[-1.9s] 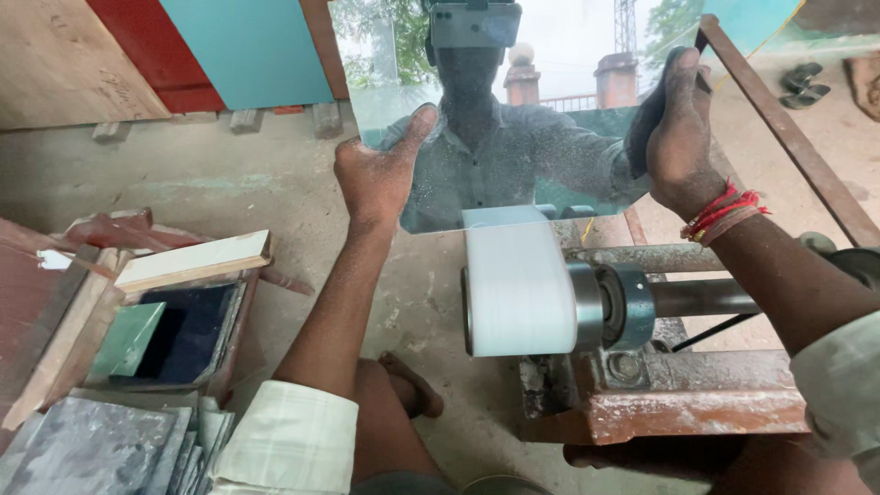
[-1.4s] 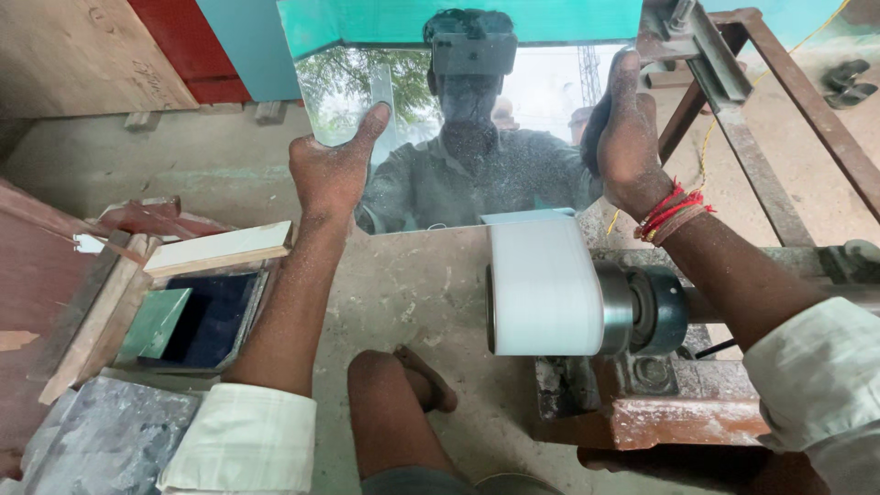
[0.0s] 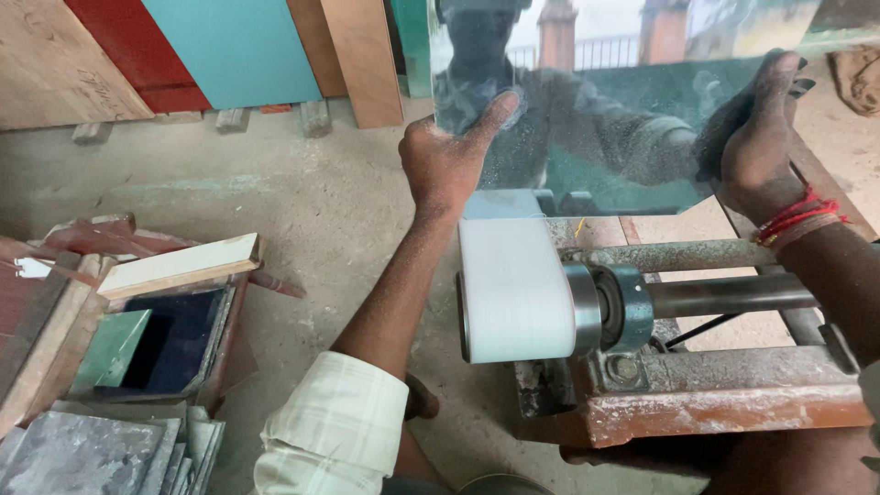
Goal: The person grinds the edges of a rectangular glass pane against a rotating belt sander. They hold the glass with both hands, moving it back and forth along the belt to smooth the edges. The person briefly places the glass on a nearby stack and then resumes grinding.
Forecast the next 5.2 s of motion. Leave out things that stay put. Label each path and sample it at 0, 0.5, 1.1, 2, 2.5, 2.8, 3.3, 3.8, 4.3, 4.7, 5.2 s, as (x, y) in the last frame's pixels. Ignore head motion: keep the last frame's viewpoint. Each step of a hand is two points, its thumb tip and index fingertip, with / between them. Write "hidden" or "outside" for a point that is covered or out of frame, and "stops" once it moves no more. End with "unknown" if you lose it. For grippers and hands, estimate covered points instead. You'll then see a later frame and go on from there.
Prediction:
tinted rectangular glass pane: (612, 76) (545, 89) (410, 114) (587, 81) (639, 86) (594, 111) (542, 150) (537, 157) (553, 150) (574, 79) (610, 84)
left hand: (510, 105)/(481, 123) (444, 122)/(421, 146) (320, 153)/(274, 168) (475, 131)/(458, 122) (527, 66)/(488, 88) (457, 74)/(461, 91) (395, 104)/(392, 136) (389, 109)/(388, 142) (410, 127)/(417, 149) (446, 90)/(446, 103) (498, 108)/(478, 109)
right hand: (797, 64)/(754, 57) (740, 70)/(694, 58) (590, 82)/(553, 94) (770, 111)/(756, 72) (829, 65)/(774, 83) (727, 94)/(721, 140) (644, 144)/(639, 157) (637, 153)/(630, 168) (641, 132)/(644, 156) (667, 67)/(674, 67) (716, 72)/(751, 53)

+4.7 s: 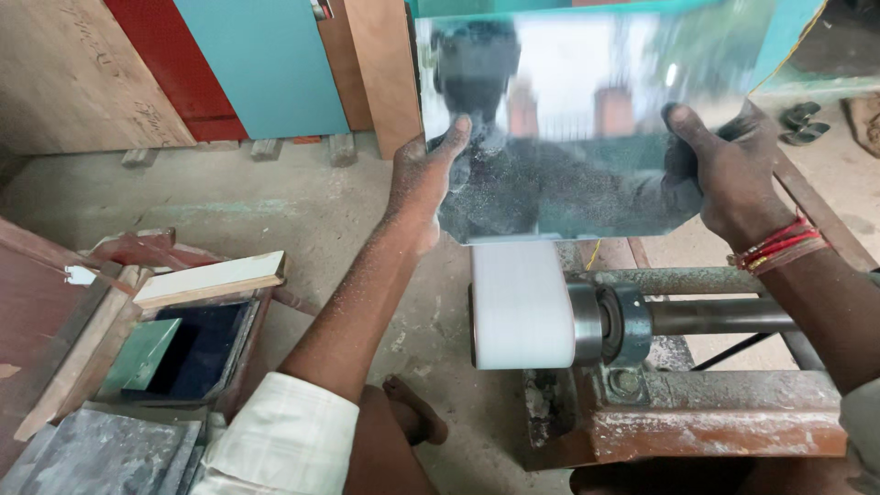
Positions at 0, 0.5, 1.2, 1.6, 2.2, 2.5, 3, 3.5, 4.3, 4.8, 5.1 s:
tinted rectangular glass pane: (584, 121) (617, 126) (602, 115) (595, 106) (596, 108) (597, 110) (604, 110) (598, 104) (596, 125) (583, 122) (585, 120)
left hand: (469, 130)/(468, 141) (515, 146)/(497, 147) (501, 137)/(479, 145) (492, 143)/(478, 145) (496, 145)/(483, 147) (499, 146)/(488, 150) (502, 146)/(492, 149) (499, 146)/(487, 152) (501, 146)/(494, 154) (493, 142)/(484, 151) (488, 139)/(478, 154)
right hand: (669, 112)/(675, 111) (717, 116)/(750, 99) (695, 107)/(738, 100) (696, 111)/(730, 97) (697, 103)/(728, 99) (699, 105)/(724, 93) (700, 110)/(733, 89) (693, 106)/(726, 85) (696, 110)/(695, 96) (671, 99)/(665, 96) (663, 100)/(658, 82)

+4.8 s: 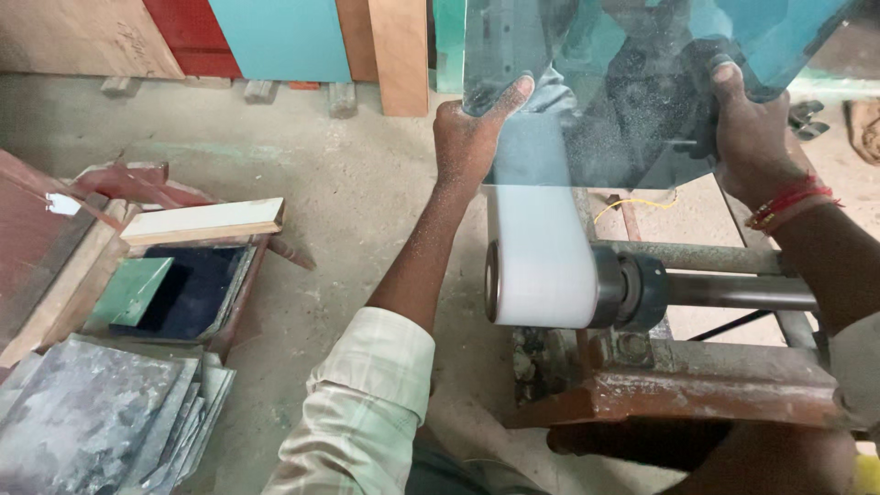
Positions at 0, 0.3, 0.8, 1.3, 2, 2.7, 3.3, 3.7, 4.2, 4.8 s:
tinted rectangular glass pane: (626, 76) (630, 73) (616, 73) (619, 69) (625, 62) (626, 70) (632, 47) (614, 52) (564, 51) (522, 42)
left hand: (531, 84)/(514, 97) (525, 81)/(508, 100) (513, 78)/(500, 93) (520, 70)/(501, 92) (519, 63)/(490, 87) (525, 54)/(490, 66) (533, 43)/(495, 89) (508, 47)/(481, 71) (458, 48)/(442, 66) (416, 52)/(399, 71)
right hand: (722, 60)/(713, 57) (716, 58)/(711, 39) (701, 60)/(710, 33) (706, 56)/(706, 37) (702, 54)/(693, 57) (717, 47)/(705, 62) (719, 38)/(711, 59) (704, 43)/(712, 34) (662, 47)/(672, 47) (623, 46)/(656, 59)

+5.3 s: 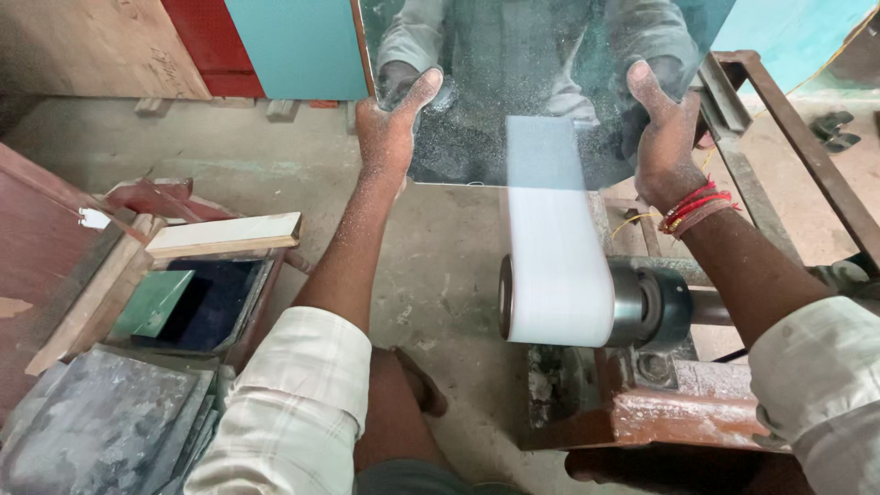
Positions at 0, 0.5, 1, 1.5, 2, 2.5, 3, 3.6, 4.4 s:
tinted rectangular glass pane: (533, 71) (560, 58) (512, 55) (514, 41) (536, 43) stops
left hand: (436, 78)/(410, 97) (428, 103)/(407, 102) (431, 123)/(450, 131) (441, 56)/(443, 77) (476, 77)/(449, 128) (459, 75)/(456, 119) (457, 80)/(462, 105) (453, 72)/(462, 93) (457, 75)/(457, 102)
right hand: (636, 78)/(667, 72) (667, 74)/(699, 80) (635, 47)/(629, 44) (665, 35)/(626, 24) (692, 45)/(657, 34) (637, 76)/(632, 82) (628, 77)/(613, 68) (627, 78)/(610, 70) (634, 74)/(620, 65)

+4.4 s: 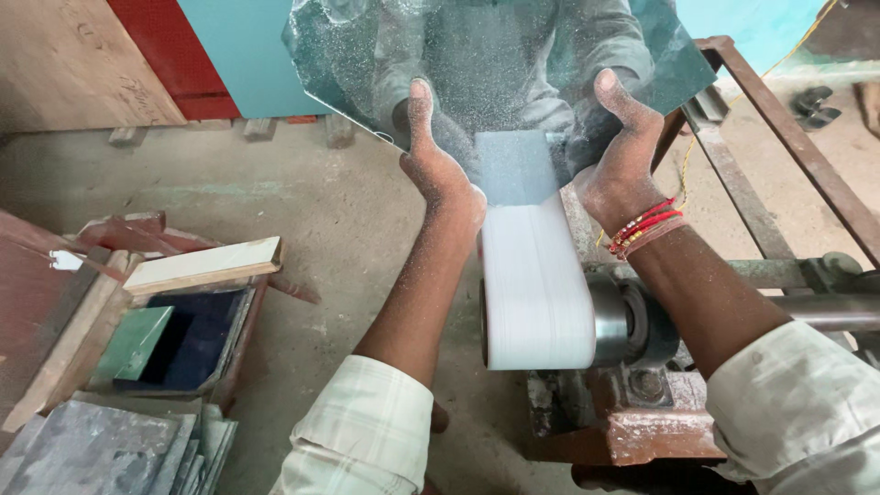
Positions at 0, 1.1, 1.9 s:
left hand: (422, 89)/(429, 112) (424, 91)/(435, 112) (428, 105)/(430, 134)
right hand: (601, 77)/(589, 67) (606, 92)/(599, 81) (612, 106)/(614, 95)

